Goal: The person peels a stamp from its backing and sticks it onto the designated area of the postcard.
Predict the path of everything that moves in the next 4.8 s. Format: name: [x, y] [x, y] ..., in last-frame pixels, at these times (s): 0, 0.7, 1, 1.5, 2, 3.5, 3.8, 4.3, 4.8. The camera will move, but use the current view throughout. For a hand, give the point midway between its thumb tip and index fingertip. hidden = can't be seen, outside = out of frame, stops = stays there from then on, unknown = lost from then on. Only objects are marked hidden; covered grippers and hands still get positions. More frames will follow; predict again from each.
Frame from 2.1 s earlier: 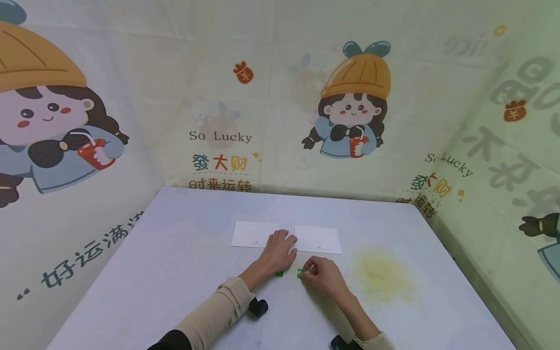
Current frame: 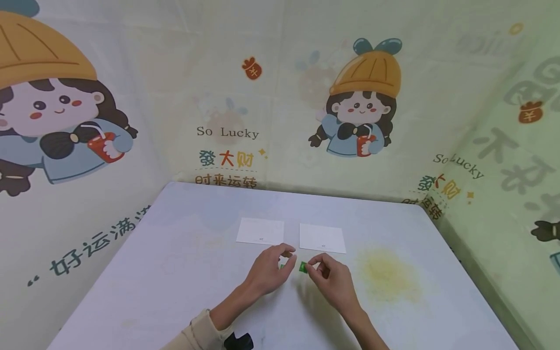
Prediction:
green postage stamp: [304, 267] [303, 264] [301, 264] [301, 265] [301, 265] [296, 271] stops
left hand: [295, 257] [299, 268] [300, 268] [299, 268] [299, 270] [293, 276] stops
right hand: [307, 271] [308, 269] [308, 271] [304, 274] [300, 276] [297, 281] [299, 280] [304, 277] [308, 276]

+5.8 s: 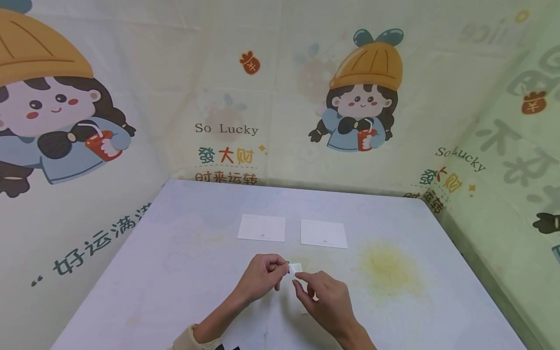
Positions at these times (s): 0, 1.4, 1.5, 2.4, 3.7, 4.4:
green postage stamp: [296, 268] [302, 267] [304, 266] [321, 259] [335, 244] [340, 238]
left hand: [289, 273] [294, 271] [294, 271] [300, 262] [305, 250] [304, 241]
right hand: [296, 284] [305, 272] [306, 271] [325, 260] [339, 246] [345, 239]

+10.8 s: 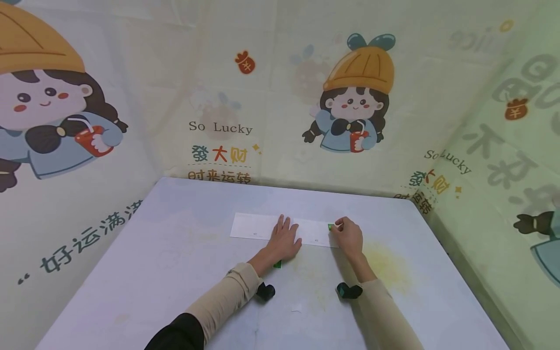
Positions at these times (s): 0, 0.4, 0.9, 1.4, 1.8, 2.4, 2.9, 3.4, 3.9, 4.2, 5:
right hand: [336, 228] [333, 229] [327, 232] [324, 233] unknown

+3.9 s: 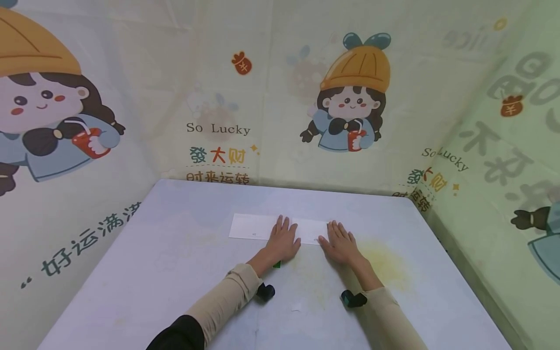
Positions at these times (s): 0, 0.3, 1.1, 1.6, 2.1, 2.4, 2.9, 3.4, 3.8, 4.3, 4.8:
right hand: [327, 233] [328, 229] [343, 224] [345, 227] [343, 229] [339, 229] [331, 231] [322, 233] [313, 233] [305, 235] [298, 240]

